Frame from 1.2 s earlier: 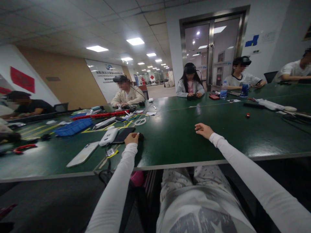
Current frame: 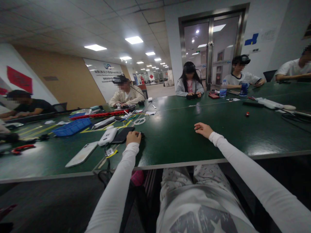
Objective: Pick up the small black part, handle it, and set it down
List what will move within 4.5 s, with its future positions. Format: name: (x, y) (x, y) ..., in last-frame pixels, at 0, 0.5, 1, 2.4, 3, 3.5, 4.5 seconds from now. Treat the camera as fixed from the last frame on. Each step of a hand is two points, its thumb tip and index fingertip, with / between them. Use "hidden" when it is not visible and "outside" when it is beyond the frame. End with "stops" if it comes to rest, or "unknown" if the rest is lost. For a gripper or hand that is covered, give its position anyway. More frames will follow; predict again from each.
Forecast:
small black part: (142, 135) (143, 135) (151, 135) (193, 130) (192, 129) (192, 129) (189, 128)
left hand: (140, 134)/(139, 134) (144, 134)/(144, 131) (152, 135)/(153, 132) (190, 132)/(191, 130) (189, 130)/(191, 127) (189, 131)/(191, 127) (185, 124)/(184, 122)
right hand: (196, 132)/(195, 126) (197, 132)/(195, 127) (196, 132)/(195, 127) (194, 137)/(192, 127) stops

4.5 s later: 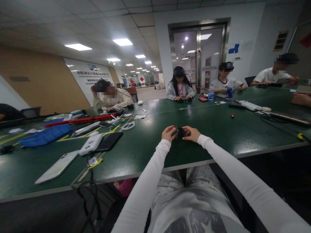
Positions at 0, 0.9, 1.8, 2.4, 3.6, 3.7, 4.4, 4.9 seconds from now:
small black part: (180, 133) (175, 134) (129, 143) stops
left hand: (175, 128)/(174, 127) (175, 135)/(177, 132) (127, 139)/(126, 137) (126, 142)/(125, 140) (128, 142)/(127, 140) stops
right hand: (184, 139)/(183, 129) (185, 136)/(184, 129) (187, 138)/(184, 132) stops

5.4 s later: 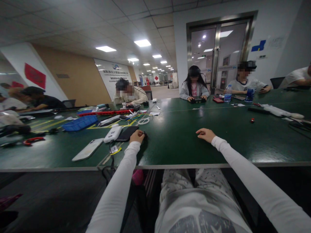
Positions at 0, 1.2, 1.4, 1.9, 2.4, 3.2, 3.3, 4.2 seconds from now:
small black part: (145, 136) (148, 135) (159, 133) (198, 133) (198, 132) (198, 132) (198, 132) (195, 134)
left hand: (144, 135)/(142, 133) (147, 136)/(147, 134) (158, 135)/(158, 132) (195, 134)/(195, 132) (196, 133)/(197, 131) (196, 133)/(196, 130) (196, 133)/(196, 130) (188, 124)/(187, 123)

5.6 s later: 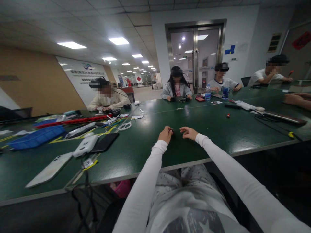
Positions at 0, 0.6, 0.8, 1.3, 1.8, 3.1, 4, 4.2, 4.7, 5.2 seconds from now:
small black part: (172, 133) (121, 144) (120, 145) (121, 146) (122, 146) (122, 146) (156, 137) (172, 135) (181, 134) (181, 132)
left hand: (171, 131)/(171, 129) (118, 141)/(117, 140) (114, 142)/(114, 141) (119, 143)/(118, 141) (119, 143)/(117, 142) (120, 144)/(119, 142) (155, 138)/(157, 135) (172, 136)/(174, 133) (179, 136)/(180, 132) (179, 134)/(180, 130)

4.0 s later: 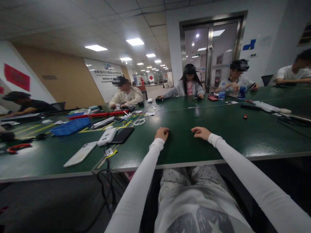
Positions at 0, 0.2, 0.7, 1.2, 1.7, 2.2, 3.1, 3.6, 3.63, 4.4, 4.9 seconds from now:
small black part: (168, 132) (184, 132) (193, 131) (193, 129) (193, 129) (193, 129) (191, 128) (193, 128) (193, 128) (187, 129) (146, 133)
left hand: (167, 133)/(169, 131) (183, 133)/(186, 130) (191, 133)/(192, 129) (192, 131)/(192, 127) (191, 130)/(192, 127) (191, 130)/(192, 127) (186, 124)/(185, 122) (191, 127)/(190, 125) (191, 127)/(190, 125) (186, 128)/(187, 127) (143, 131)/(142, 130)
right hand: (195, 137)/(192, 130) (193, 137)/(191, 128) (194, 138)/(192, 127) (194, 135)/(192, 124) (195, 135)/(192, 124) (195, 135)/(192, 124) (194, 135)/(193, 124) (193, 135)/(193, 127) stops

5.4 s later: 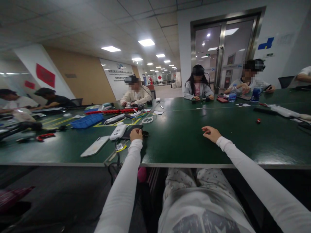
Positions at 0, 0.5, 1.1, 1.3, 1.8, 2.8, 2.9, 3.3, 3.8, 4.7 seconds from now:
small black part: (145, 133) (146, 134) (146, 134) (147, 134) (150, 133) (182, 130) (182, 130) (191, 129) (198, 129) (199, 131)
left hand: (140, 130)/(140, 130) (143, 132)/(141, 131) (144, 132)/(142, 132) (145, 133)/(143, 132) (151, 133)/(152, 130) (184, 132)/(185, 129) (184, 131)/(185, 128) (193, 130)/(193, 127) (197, 132)/(197, 128) (196, 133)/(198, 129)
right hand: (205, 135)/(202, 129) (205, 135)/(202, 130) (205, 135)/(202, 130) (205, 135)/(202, 130) (204, 135)/(202, 130) (203, 134)/(201, 129) (203, 134)/(201, 129) (199, 138)/(198, 125) (201, 137)/(198, 124) (201, 137)/(197, 126)

